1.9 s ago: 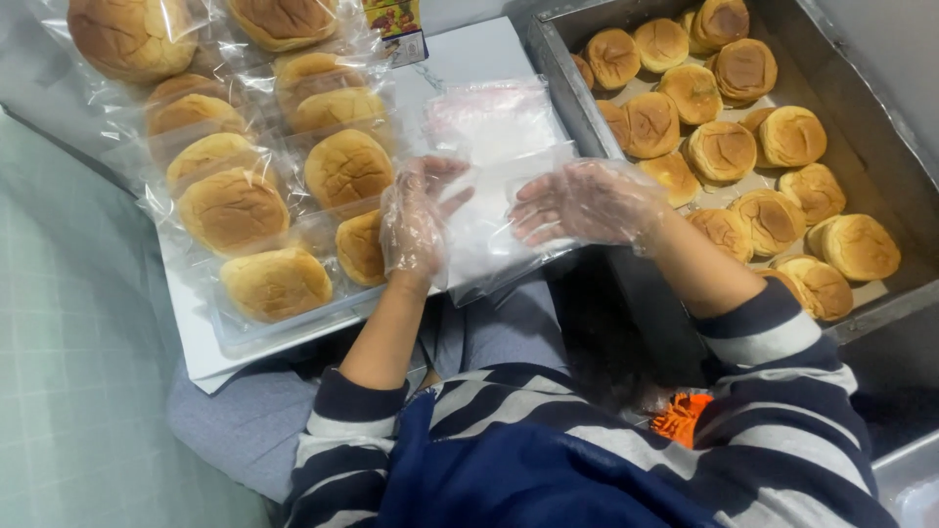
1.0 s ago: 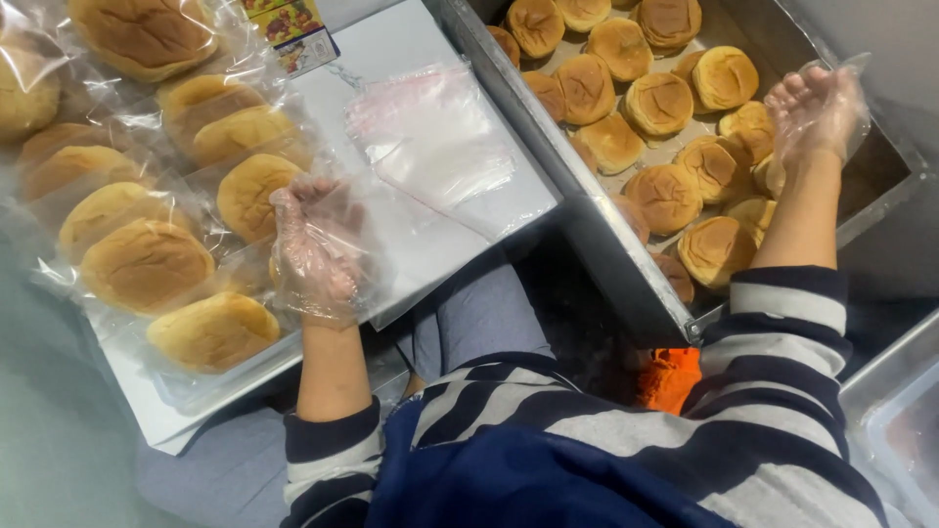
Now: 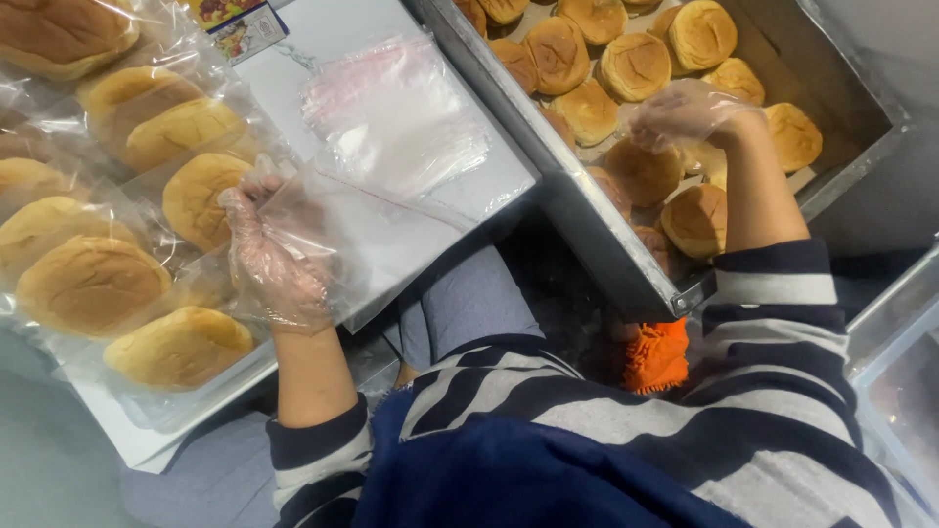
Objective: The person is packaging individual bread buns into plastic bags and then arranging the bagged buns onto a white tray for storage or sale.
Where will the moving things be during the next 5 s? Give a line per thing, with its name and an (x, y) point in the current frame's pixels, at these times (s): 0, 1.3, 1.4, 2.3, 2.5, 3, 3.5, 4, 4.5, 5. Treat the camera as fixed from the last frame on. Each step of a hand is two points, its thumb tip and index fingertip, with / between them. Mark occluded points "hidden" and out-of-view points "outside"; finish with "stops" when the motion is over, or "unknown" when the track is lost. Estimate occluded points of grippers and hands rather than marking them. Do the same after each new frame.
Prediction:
golden bread bun: hidden (680, 108) (676, 81) (649, 54) (649, 54) (649, 54) (652, 49) (639, 18) (554, 93) (520, 120)
clear plastic bag: (357, 246) (353, 254) (351, 254) (359, 241) (359, 241) (359, 246) (361, 248) (378, 217) (435, 185) (451, 178)
left hand: (228, 198)/(250, 187) (235, 196)/(249, 180) (232, 196)/(248, 181) (238, 188)/(256, 173) (238, 189)/(254, 171) (237, 192)/(251, 181) (239, 199)/(253, 185) (264, 179)/(292, 173) (344, 136)/(369, 125) (383, 136)/(399, 120)
right hand: (643, 120)/(646, 145) (679, 100)/(708, 84) (677, 75)/(709, 58) outside/(681, 34) outside/(688, 3) (678, 96)/(690, 65) (657, 39)/(680, 41) (655, 12)/(656, 16) (584, 83)/(569, 45) (547, 102)/(539, 76)

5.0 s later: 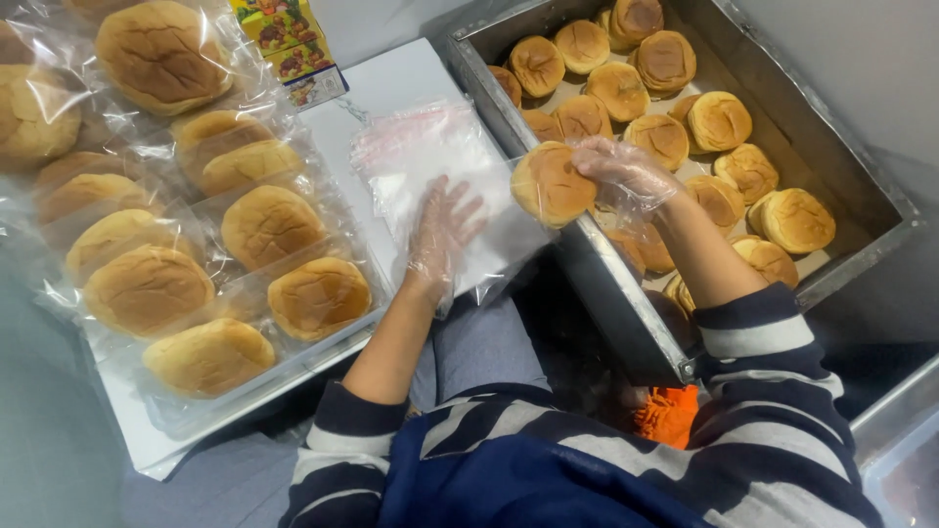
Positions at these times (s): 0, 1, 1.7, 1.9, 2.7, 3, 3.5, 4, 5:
golden bread bun: (553, 183) (517, 213) (503, 186) (504, 196) (494, 212) (493, 219) (495, 218) (496, 219) (520, 226)
clear plastic bag: (484, 227) (514, 229) (501, 205) (504, 210) (497, 199) (493, 206) (485, 206) (494, 217) (523, 225)
left hand: (430, 185)/(444, 173) (477, 198)/(488, 191) (461, 187)/(461, 170) (465, 190)/(466, 176) (445, 188)/(455, 184) (441, 198)/(449, 193) (435, 204)/(440, 199) (441, 212)/(440, 215) (481, 219)/(492, 212)
right hand: (578, 170)/(572, 147) (558, 184)/(545, 170) (554, 183)/(534, 171) (557, 178)/(549, 164) (551, 185)/(558, 174) (539, 197)/(548, 173) (536, 186)/(537, 172) (540, 191)/(544, 189) (550, 170)/(551, 186)

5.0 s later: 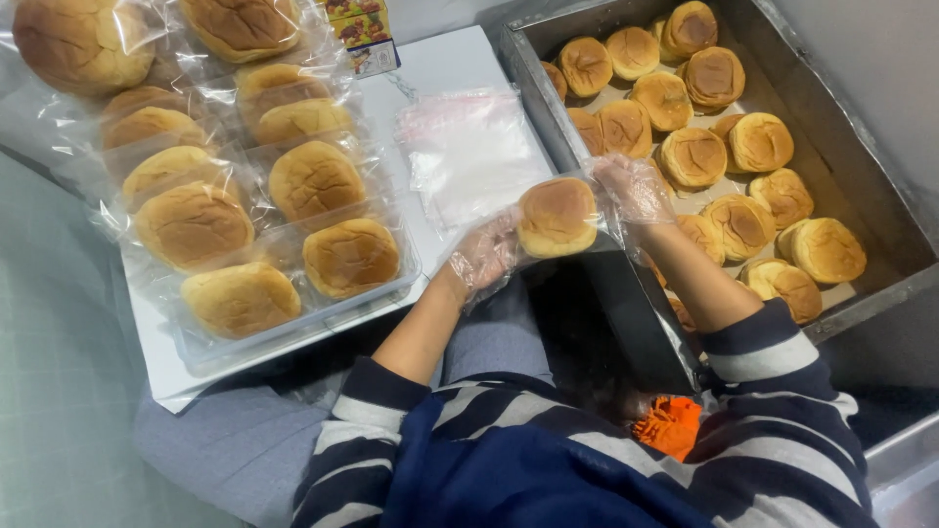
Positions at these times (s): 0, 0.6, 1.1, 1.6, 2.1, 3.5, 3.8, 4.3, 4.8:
golden bread bun: (556, 217) (553, 208) (555, 219) (532, 219) (146, 150) (115, 93) stops
clear plastic bag: (558, 217) (557, 209) (559, 219) (539, 217) (115, 146) (119, 97) (109, 95) stops
left hand: (518, 205)/(530, 200) (511, 219)/(518, 206) (506, 201)/(523, 194) (501, 224)/(502, 212) (145, 183)/(114, 146) (36, 98)/(26, 106) outside (258, 121)/(186, 76) (506, 194)/(506, 184)
right hand: (594, 165)/(593, 181) (595, 170)/(597, 173) (593, 177)/(594, 175) (633, 139)/(615, 158) (616, 143)/(593, 163) (593, 167)/(582, 175) (591, 167)/(581, 175) (581, 166)/(570, 174) (566, 164)/(548, 159)

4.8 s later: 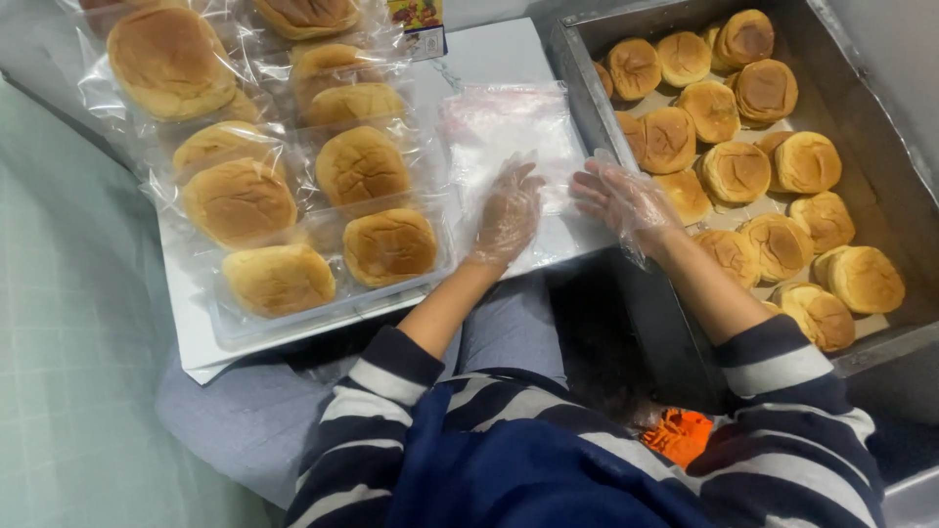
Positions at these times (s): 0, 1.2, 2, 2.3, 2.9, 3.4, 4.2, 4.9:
clear plastic bag: (509, 148) (509, 148) (509, 146) (519, 161) (517, 192) (546, 201) (555, 212) (556, 220)
left hand: (540, 194)/(540, 183) (526, 172)/(519, 171) (553, 185)/(538, 171) (563, 201)/(547, 176) (496, 167)/(504, 152) (509, 181)/(526, 160) (516, 189)/(535, 174) (520, 190)/(540, 177)
right hand: (607, 170)/(586, 162) (598, 172)/(579, 163) (600, 171)/(571, 169) (622, 160)/(587, 153) (613, 194)/(560, 193) (638, 165)/(625, 149) (602, 190)/(607, 181) (602, 192)/(603, 180)

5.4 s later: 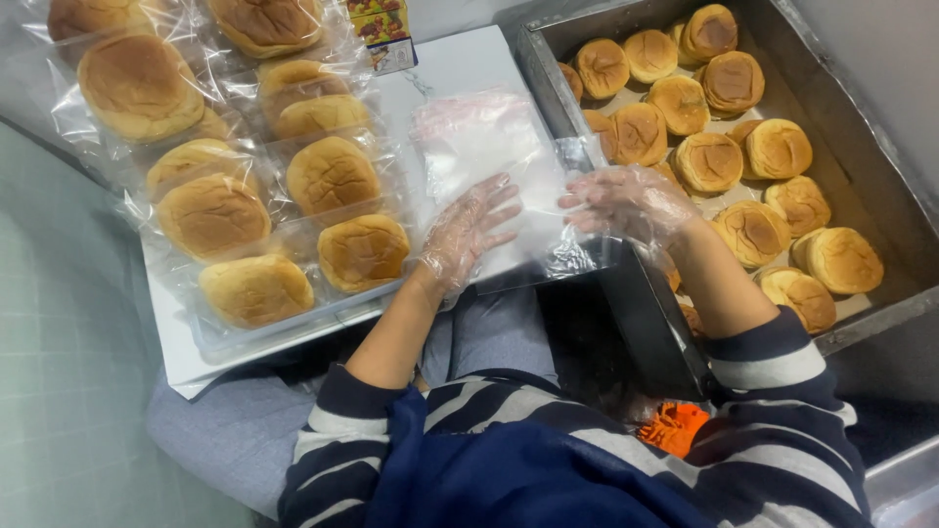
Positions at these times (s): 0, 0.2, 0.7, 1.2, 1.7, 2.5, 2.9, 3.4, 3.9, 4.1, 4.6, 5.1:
clear plastic bag: (536, 213) (536, 213) (533, 218) (528, 231) (533, 243) (536, 232) (543, 233) (556, 235) (541, 237) (518, 227) (505, 196) (504, 201)
left hand: (487, 179)/(507, 173) (490, 181)/(509, 174) (476, 186)/(513, 171) (484, 174)/(526, 170) (487, 179)/(533, 168) (473, 160)/(513, 139) (497, 181)/(527, 166) (502, 182)/(535, 168) (493, 172)/(506, 175) (463, 171)/(485, 175) (424, 152)/(449, 153) (428, 154)/(451, 153)
right hand: (588, 192)/(564, 184) (603, 176)/(568, 184) (603, 207)/(559, 189) (590, 194)/(535, 198) (584, 203)/(525, 210) (580, 192)/(521, 197) (572, 199)/(516, 207) (585, 180)/(522, 195) (587, 173)/(517, 197) (613, 154)/(542, 165) (719, 95)/(663, 110) (680, 122)/(664, 130)

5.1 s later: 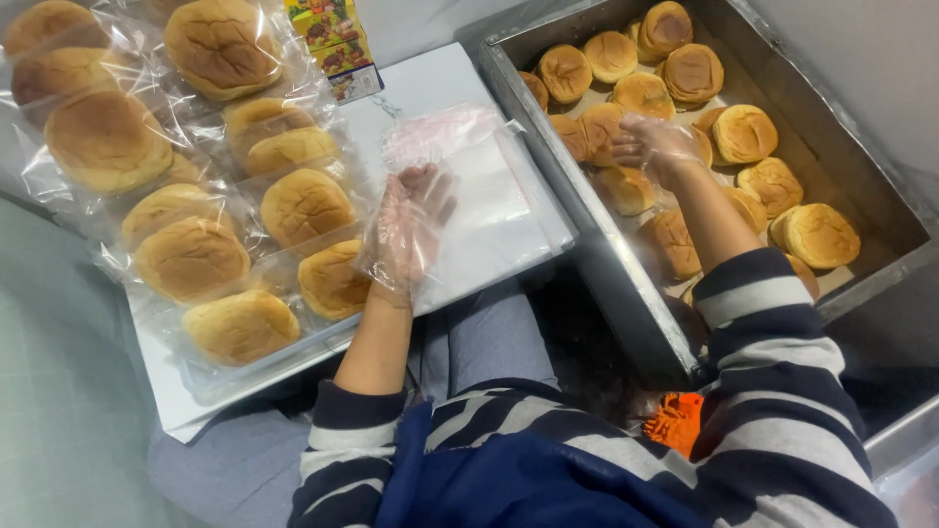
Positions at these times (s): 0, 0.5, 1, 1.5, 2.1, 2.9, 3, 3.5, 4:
clear plastic bag: (472, 214) (479, 251) (482, 260) (483, 262) (483, 264) (473, 261) stops
golden bread bun: (672, 242) (672, 242) (672, 242) (672, 242) (698, 244) (687, 143) (681, 143) stops
left hand: (394, 176)/(416, 174) (410, 190)/(434, 190) (423, 196)/(443, 195) (421, 191)/(439, 195) (426, 195)/(439, 198) (422, 196)/(437, 197) (423, 197)/(439, 197) (425, 203)/(441, 201) (426, 205)/(443, 204)
right hand: (639, 119)/(626, 129) (623, 167)/(626, 168) (697, 203)/(692, 200) (659, 241)/(661, 215) (673, 255)/(670, 216) (723, 117)/(730, 118) (756, 98)/(744, 117) (779, 92)/(737, 107) (726, 183)/(721, 167)

